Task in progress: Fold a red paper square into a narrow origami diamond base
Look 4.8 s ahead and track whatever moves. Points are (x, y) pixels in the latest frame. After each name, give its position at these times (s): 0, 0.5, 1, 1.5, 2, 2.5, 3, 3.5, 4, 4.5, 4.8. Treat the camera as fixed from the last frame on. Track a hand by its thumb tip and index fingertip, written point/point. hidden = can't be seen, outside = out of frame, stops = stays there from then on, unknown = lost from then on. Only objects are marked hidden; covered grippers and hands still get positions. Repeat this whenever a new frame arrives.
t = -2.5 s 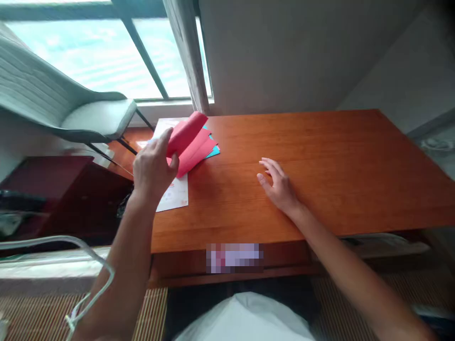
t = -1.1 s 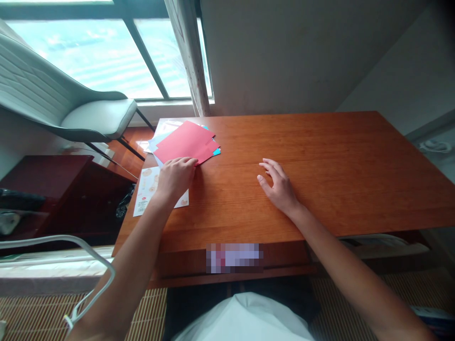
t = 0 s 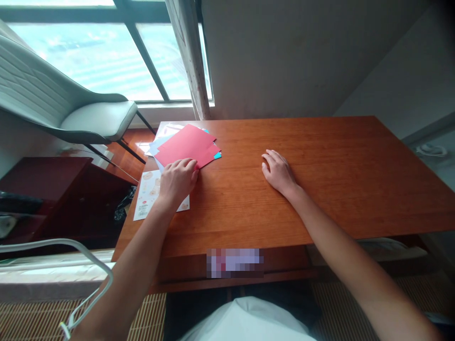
red origami paper square: hidden (201, 157) (212, 161) (242, 180) stops
left hand: (196, 169)/(198, 166) (190, 168)/(190, 172) (208, 174)/(212, 173) (238, 199)/(243, 197) (240, 199)/(247, 196) (235, 199)/(244, 193) (235, 199)/(243, 194) (239, 203)/(247, 194) (233, 198)/(242, 191) stops
right hand: (264, 164)/(260, 156) (264, 164)/(260, 156) (264, 164)/(260, 156) (259, 170)/(251, 167) (250, 181)/(245, 172) (258, 181)/(253, 171) (260, 178)/(256, 167) (263, 171)/(261, 161) (261, 173)/(262, 160) (261, 173)/(260, 176) (261, 172)/(261, 175)

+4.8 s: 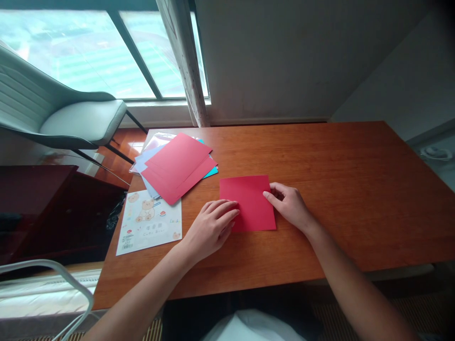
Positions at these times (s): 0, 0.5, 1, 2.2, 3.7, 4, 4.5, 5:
red origami paper square: (247, 203) (251, 202) (253, 188) (248, 202) (254, 199) (254, 198) (256, 197) (250, 197)
left hand: (232, 222)/(242, 214) (224, 201)/(217, 176) (240, 188)/(240, 180) (240, 187)/(250, 190) (243, 204)/(236, 192) (240, 201)/(233, 191) (226, 197)/(235, 181) (238, 195)/(231, 190)
right hand: (264, 193)/(263, 195) (269, 188)/(266, 187) (280, 181)/(271, 179) (251, 194)/(248, 176) (272, 181)/(271, 183) (274, 180)/(273, 181) (278, 180)/(278, 180) (272, 184)/(272, 184)

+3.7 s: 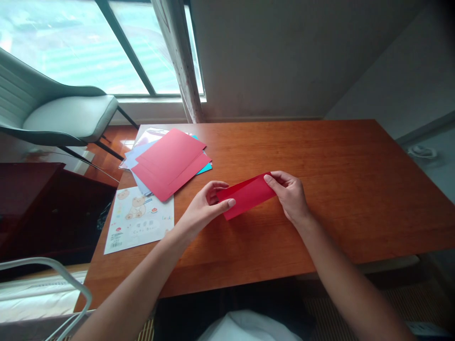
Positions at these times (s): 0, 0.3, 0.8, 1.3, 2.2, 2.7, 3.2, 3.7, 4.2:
left hand: (236, 199)/(230, 188) (234, 197)/(226, 187) (218, 191)/(229, 177) (231, 191)/(225, 186) (227, 186)/(225, 187) stops

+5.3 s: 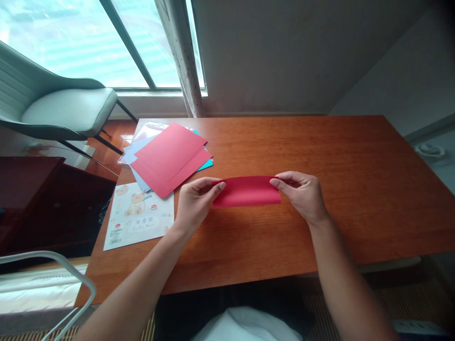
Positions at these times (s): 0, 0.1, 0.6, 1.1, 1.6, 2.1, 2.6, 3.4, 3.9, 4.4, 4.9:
left hand: (228, 185)/(224, 183) (229, 184)/(225, 184) (225, 185)/(224, 187) (224, 185)/(227, 175) (237, 186)/(238, 189) (246, 202)/(239, 190) (242, 203)/(240, 188) (218, 207)/(208, 188) (262, 232)/(255, 205) (249, 229)/(246, 206) (228, 229)/(221, 208)
right hand: (270, 182)/(273, 182) (268, 183)/(271, 182) (263, 182)/(264, 183) (260, 182)/(263, 177) (246, 187)/(255, 186) (244, 206)/(252, 185) (261, 204)/(261, 187) (268, 204)/(270, 186) (267, 198)/(265, 192) (260, 221)/(255, 202) (263, 212)/(254, 203)

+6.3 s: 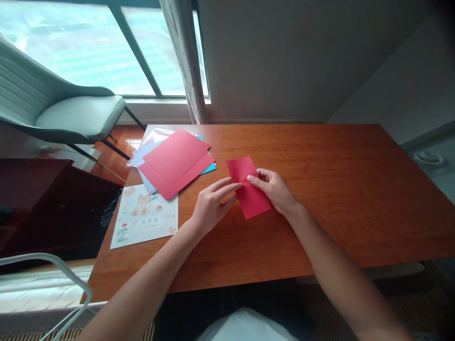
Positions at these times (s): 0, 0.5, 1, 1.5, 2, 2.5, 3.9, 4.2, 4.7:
red origami paper square: (248, 187) (239, 176) (238, 176) (239, 186) (241, 189) (241, 189) (243, 201) (244, 201) (249, 201)
left hand: (236, 194)/(242, 186) (229, 183)/(228, 173) (232, 184)/(226, 171) (236, 187)/(231, 181) (232, 181)/(232, 183) (232, 181)/(232, 183) (240, 191)/(238, 194) (240, 192)/(237, 197) (243, 193)/(239, 199)
right hand: (248, 177)/(247, 179) (238, 195)/(247, 154) (239, 189)/(236, 182) (243, 179)/(247, 179) (243, 181)/(247, 179) (244, 180)/(247, 179) (241, 189)/(241, 194) (243, 188)/(243, 193) (246, 183)/(245, 188)

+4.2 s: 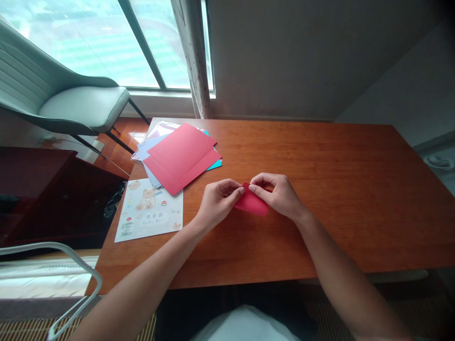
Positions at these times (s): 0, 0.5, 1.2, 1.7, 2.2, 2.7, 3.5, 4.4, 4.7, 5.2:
red origami paper square: (251, 200) (256, 199) (257, 193) (262, 190) (259, 190) (254, 189) (249, 189) (249, 189) (252, 186) (253, 185)
left hand: (248, 190)/(244, 195) (250, 191)/(246, 198) (248, 188)/(244, 193) (248, 192)/(246, 192) (243, 191)/(242, 192) (245, 184)/(241, 185) (237, 178)/(232, 179) (236, 177)/(231, 182) (242, 179)/(238, 184) (245, 182)/(241, 186)
right hand: (250, 186)/(250, 191) (253, 181)/(252, 186) (258, 175)/(257, 179) (265, 173)/(263, 176) (262, 175)/(260, 179) (262, 176)/(261, 178) (258, 176)/(258, 177) (257, 172)/(257, 175) (259, 171)/(259, 174) (262, 169)/(262, 172)

